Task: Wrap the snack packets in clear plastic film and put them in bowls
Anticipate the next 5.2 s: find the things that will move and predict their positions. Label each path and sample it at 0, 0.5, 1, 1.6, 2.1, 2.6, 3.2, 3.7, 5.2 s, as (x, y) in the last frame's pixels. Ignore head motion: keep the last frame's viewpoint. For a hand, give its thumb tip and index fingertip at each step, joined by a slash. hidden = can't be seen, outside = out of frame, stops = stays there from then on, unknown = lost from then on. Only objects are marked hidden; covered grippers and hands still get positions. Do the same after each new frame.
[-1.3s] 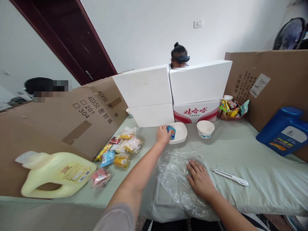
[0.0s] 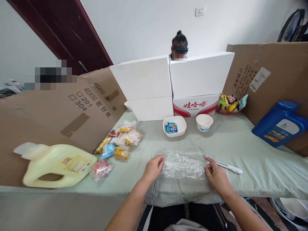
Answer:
clear plastic film: (184, 166) (185, 164) (184, 163) (183, 164) (183, 159) (183, 158) (187, 167) (187, 166) (182, 163)
left hand: (162, 161)/(165, 160) (165, 155)/(165, 151) (180, 168)/(179, 154) (159, 174)/(163, 175) (163, 150)/(165, 150) (176, 155)/(177, 154) (178, 164)/(181, 158) (187, 188)/(197, 185) (178, 165)/(182, 162)
right hand: (206, 166)/(205, 158) (205, 160)/(206, 153) (189, 167)/(191, 152) (208, 179)/(204, 177) (203, 156)/(204, 157) (190, 161)/(188, 154) (209, 194)/(203, 178) (197, 167)/(193, 168) (188, 193)/(182, 172)

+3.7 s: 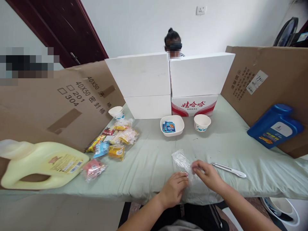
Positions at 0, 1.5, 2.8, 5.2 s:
left hand: (183, 189)/(193, 186) (175, 166)/(179, 162) (180, 176)/(183, 160) (174, 170)/(176, 167)
right hand: (194, 168)/(191, 169) (185, 193)/(179, 173) (186, 176)/(182, 176) unknown

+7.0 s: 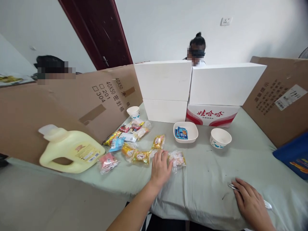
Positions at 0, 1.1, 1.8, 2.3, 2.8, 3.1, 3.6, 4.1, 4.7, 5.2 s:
yellow cake packet: (177, 158) (194, 176) (184, 172) (182, 172) (182, 173) (183, 173) (181, 146) (191, 132) stops
clear plastic film: (179, 158) (195, 174) (199, 172) (196, 170) (189, 181) (189, 187) (185, 176) (189, 182) (191, 184) (192, 178)
left hand: (171, 160)/(169, 153) (190, 179)/(195, 168) (174, 183)/(178, 182) (173, 175)/(176, 165) (174, 192)/(171, 195) (183, 179)/(191, 179) (181, 152)/(181, 142) (190, 173)/(191, 162) (171, 201)/(174, 205) (170, 165)/(170, 158)
right hand: (234, 191)/(232, 183) (208, 184)/(210, 163) (217, 190)/(214, 183) (211, 164)/(207, 157) (197, 173)/(194, 163) (193, 168)/(187, 163) (193, 174)/(190, 162) (195, 174)/(193, 161) (219, 215)/(214, 213) (218, 176)/(215, 171)

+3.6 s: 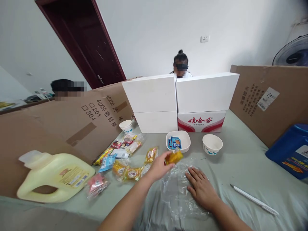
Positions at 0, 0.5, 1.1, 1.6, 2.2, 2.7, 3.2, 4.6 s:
yellow cake packet: (174, 157) (183, 141) stops
clear plastic film: (180, 191) (186, 196) (186, 199) (187, 192) (190, 192) (188, 193) (191, 195) (194, 193)
left hand: (173, 164)/(173, 153) (185, 186)/(186, 173) (164, 223)/(167, 227) (163, 180)/(163, 172) (179, 189)/(182, 184) (190, 211)/(193, 185) (165, 218)/(171, 200) (188, 200)/(189, 184)
right hand: (189, 187)/(185, 173) (191, 187)/(187, 172) outside (212, 186)/(210, 181) (207, 184)/(205, 181) (190, 200)/(188, 182) outside/(206, 208) (194, 207)/(190, 188)

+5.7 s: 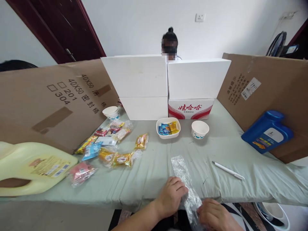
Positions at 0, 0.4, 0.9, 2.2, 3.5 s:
clear plastic film: (188, 189) (182, 175) (178, 170) (182, 173) (184, 167)
left hand: (181, 193)/(189, 191) (176, 196)/(177, 175) (179, 182)/(183, 180) (182, 178)/(186, 162) (178, 171)/(180, 165)
right hand: (205, 222)/(200, 228) (182, 161)/(181, 165) (180, 161)/(180, 163) (185, 186)/(181, 188) (193, 157)/(194, 158)

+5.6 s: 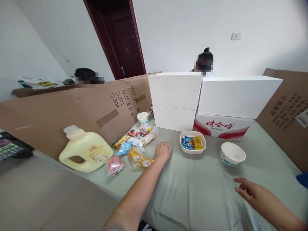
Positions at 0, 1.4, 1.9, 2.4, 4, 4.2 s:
yellow cake packet: (165, 149) (200, 185) (201, 188) stops
clear plastic film: (167, 146) (199, 182) (204, 184) (194, 181) (192, 200) (190, 199)
left hand: (170, 150)/(167, 146) (195, 195)/(200, 189) (182, 180)/(182, 180) (188, 194)/(192, 195) unknown

